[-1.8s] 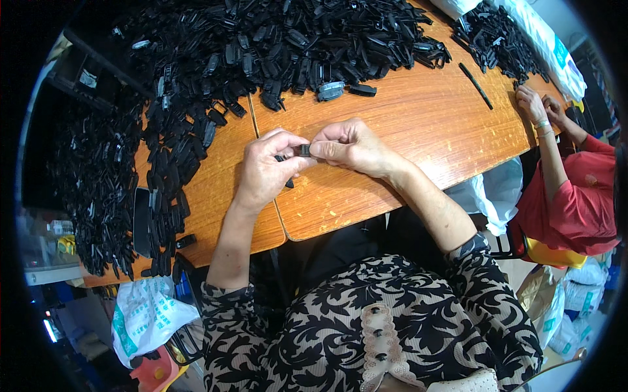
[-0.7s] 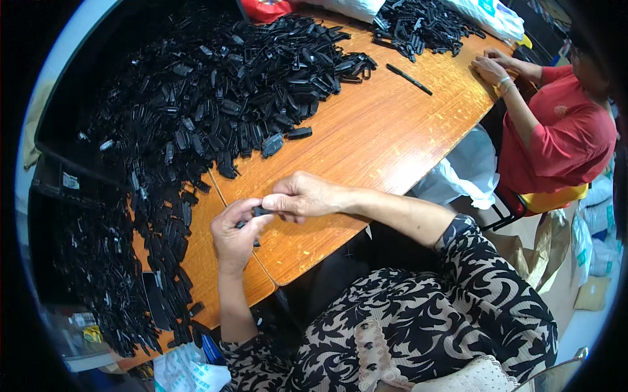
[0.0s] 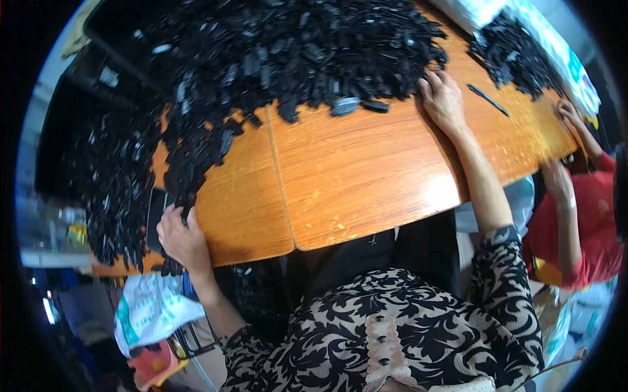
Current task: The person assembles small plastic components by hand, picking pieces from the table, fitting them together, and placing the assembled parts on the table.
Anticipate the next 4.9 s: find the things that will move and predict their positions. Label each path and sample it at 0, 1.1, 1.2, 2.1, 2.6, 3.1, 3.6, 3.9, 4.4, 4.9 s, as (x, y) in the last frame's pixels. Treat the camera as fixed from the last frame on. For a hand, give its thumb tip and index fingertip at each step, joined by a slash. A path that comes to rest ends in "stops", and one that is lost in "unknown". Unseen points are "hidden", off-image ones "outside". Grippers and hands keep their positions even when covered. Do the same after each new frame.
black plastic clip body: (344, 104) (283, 152) (283, 152) (304, 181) (311, 196) (243, 176) hidden hidden hidden hidden
black plastic clip body: (375, 106) (278, 169) (279, 170) (292, 155) stops
black plastic clip body: hidden (260, 158) (260, 158) (260, 158) (260, 158) (260, 158) (260, 166) (301, 178) (307, 184) (304, 192)
black plastic clip frame: hidden (360, 188) (355, 186) (307, 182) (313, 197) (245, 177) hidden hidden hidden hidden
black plastic clip frame: hidden (375, 146) (375, 146) (375, 146) (375, 146) (375, 146) (384, 143) (314, 171) (311, 184) (308, 193)
left hand: (191, 211)/(180, 207) (270, 179)/(266, 162) (271, 180)/(269, 163) (306, 190)/(306, 172) (313, 202)/(313, 182) (233, 155)/(243, 153) (264, 164)/(260, 149) (296, 179)/(304, 170) (300, 182)/(310, 175) (300, 190)/(312, 180)
right hand: (422, 81)/(427, 77) (370, 193)/(368, 180) (367, 193)/(364, 180) (308, 180)/(313, 188) (310, 196)/(316, 194) (370, 157)/(391, 155) (387, 152)/(392, 146) (323, 171)/(321, 182) (314, 184)/(321, 195) (307, 196)/(315, 198)

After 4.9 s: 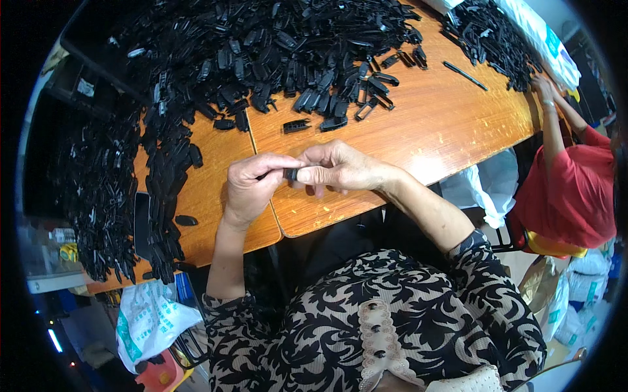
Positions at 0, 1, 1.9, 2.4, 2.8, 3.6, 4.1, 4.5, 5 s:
black plastic clip body: (295, 125) (297, 130) (309, 143) (317, 154) (328, 159) (225, 177) stops
black plastic clip body: (333, 123) (333, 123) (333, 123) (333, 123) (333, 123) (333, 123) (317, 144) (326, 148) (323, 153)
black plastic clip frame: (365, 110) (351, 139) (316, 142) (318, 154) (327, 161) hidden hidden hidden hidden
black plastic clip frame: hidden hidden (363, 96) (363, 96) (363, 96) (347, 113) (339, 127) (329, 149) (324, 154)
left hand: (285, 174)/(296, 161) (297, 142)/(295, 126) (313, 158)/(316, 141) (316, 162)/(317, 146) (319, 167)/(330, 149) (308, 144)/(308, 121) (317, 155)/(320, 136) (325, 159)/(329, 139) (321, 168)/(328, 145)
right hand: (293, 177)/(301, 180) (359, 142)/(354, 130) (318, 141)/(324, 153) (318, 153)/(333, 166) (327, 164)/(328, 171) (354, 123)/(352, 110) (339, 138)/(339, 135) (331, 148)/(336, 155) (327, 157)/(323, 155)

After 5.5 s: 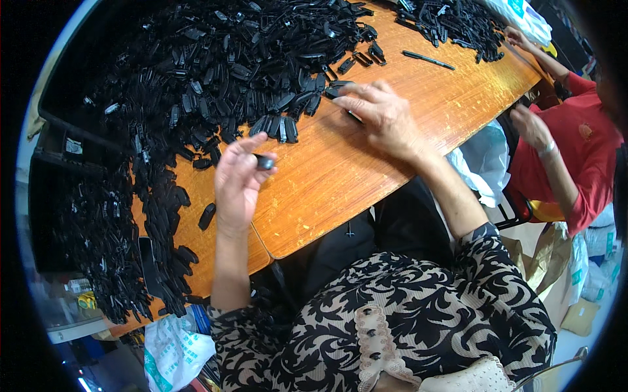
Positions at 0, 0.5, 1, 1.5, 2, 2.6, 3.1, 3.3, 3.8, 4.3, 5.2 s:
black plastic clip body: hidden (300, 152) (302, 180) (298, 165) (303, 167) (289, 171) (278, 172) (210, 172) hidden hidden hidden
black plastic clip body: hidden hidden (247, 172) (247, 172) (247, 172) (247, 172) (247, 172) (247, 172) (249, 173) (277, 176) (285, 181)
black plastic clip frame: (353, 115) (330, 146) (311, 166) (313, 164) (305, 164) (289, 172) (276, 172) (205, 175) hidden hidden hidden
black plastic clip frame: hidden hidden hidden hidden hidden hidden hidden (340, 87) (323, 136) (288, 172) (294, 179)
left hand: (257, 157)/(260, 143) (284, 150)/(298, 138) (293, 175)/(302, 160) (292, 169)/(294, 161) (295, 168)/(297, 161) (292, 174)/(299, 166) (290, 179)/(290, 166) (187, 150)/(207, 148) (251, 182)/(251, 166) (296, 183)/(290, 170) (304, 186)/(305, 168)
right hand: (349, 114)/(344, 102) (336, 154)/(336, 142) (311, 174)/(314, 171) (322, 164)/(321, 170) (315, 161)/(316, 171) (296, 172)/(317, 174) (320, 127)/(326, 126) (346, 96)/(346, 86) (327, 147)/(331, 144) (292, 170)/(299, 180) (297, 179)/(306, 186)

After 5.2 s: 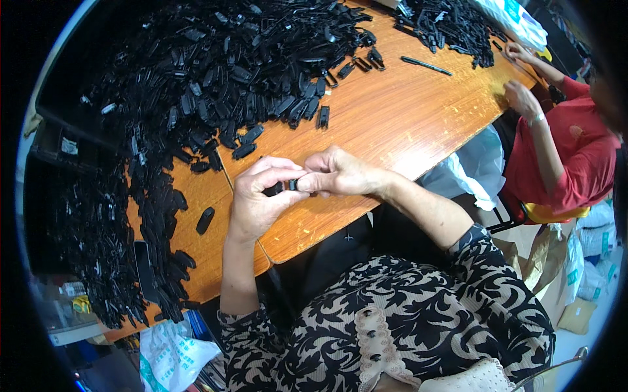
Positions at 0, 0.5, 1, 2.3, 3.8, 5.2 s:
black plastic clip body: (205, 220) (202, 224) (196, 231) stops
black plastic clip body: (285, 186) (191, 238) hidden hidden hidden hidden
black plastic clip body: (272, 165) (272, 165) (273, 158) (289, 165) hidden hidden
black plastic clip body: hidden hidden hidden hidden (252, 161) (299, 178)
black plastic clip frame: (292, 184) (191, 238) hidden hidden hidden hidden
black plastic clip frame: (362, 65) (363, 62) (340, 124) (293, 164) hidden hidden
black plastic clip frame: (323, 117) (323, 117) (323, 117) (323, 117) (303, 156) (301, 158)
left hand: (303, 192)/(304, 173) (202, 235)/(192, 224) (282, 163)/(264, 170) (300, 175)/(298, 155) (271, 160)/(274, 146) (311, 184)/(306, 174)
right hand: (296, 184)/(304, 192) (371, 72)/(371, 62) (343, 126)/(347, 117) (297, 164)/(303, 170) (308, 167)/(319, 164) (305, 173)/(316, 186)

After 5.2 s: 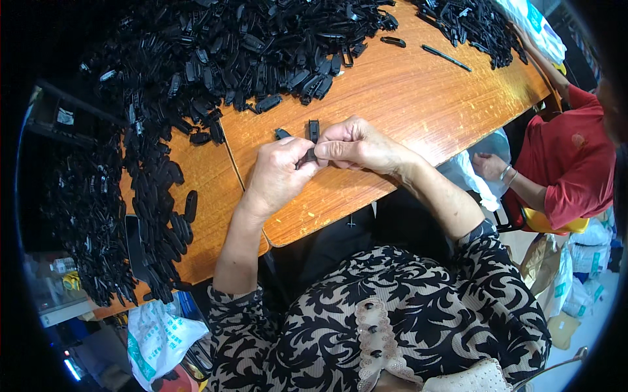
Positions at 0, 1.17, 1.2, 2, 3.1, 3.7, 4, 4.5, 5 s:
black plastic clip body: (308, 156) (291, 152) (289, 152) (269, 162) hidden hidden hidden hidden hidden
black plastic clip body: (283, 134) (283, 134) (283, 134) (283, 134) (290, 141) (293, 142) (297, 137) (298, 143) (309, 147)
black plastic clip frame: (392, 41) (392, 41) (392, 41) (391, 40) (314, 113) (313, 124) (301, 134) (300, 141) (305, 148)
left hand: (320, 164)/(315, 152) (314, 169)/(315, 148) (313, 168)/(314, 147) (279, 123)/(284, 127) (280, 144)/(285, 132) (288, 145)/(289, 135) (289, 145)/(291, 135) (291, 144)/(295, 137) (295, 143)/(303, 132)
right hand: (316, 151)/(327, 166) (308, 151)/(331, 169) (305, 149)/(331, 169) (393, 44)/(400, 44) (323, 133)/(322, 116) (316, 128)/(320, 127) (305, 133)/(305, 141) (302, 136)/(318, 148) (309, 149)/(309, 151)

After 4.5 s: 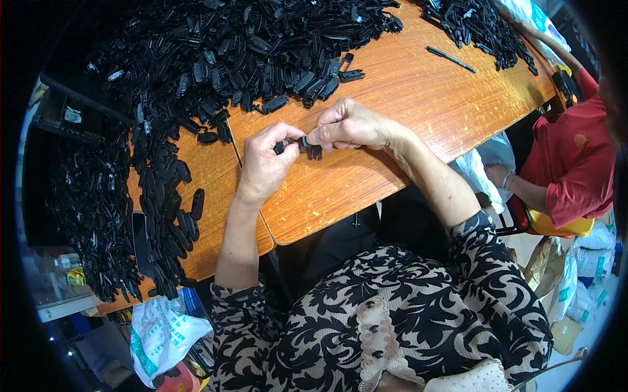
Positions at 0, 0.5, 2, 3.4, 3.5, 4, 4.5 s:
black plastic clip body: hidden hidden (273, 139) (304, 157) (310, 160) (307, 150) (283, 130)
black plastic clip frame: (314, 152) hidden (323, 137) (307, 156) (308, 155) (312, 151) hidden
left hand: (296, 145)/(300, 138) (300, 144)/(307, 133) (300, 146)/(289, 134) (322, 159)/(307, 150) (322, 162)/(308, 156) (321, 163)/(321, 141) (318, 128)/(304, 106)
right hand: (307, 137)/(322, 149) (313, 150)/(314, 152) (329, 154)/(339, 140) (308, 153)/(321, 165) (311, 155)/(327, 169) (315, 148)/(323, 164) (319, 112)/(303, 96)

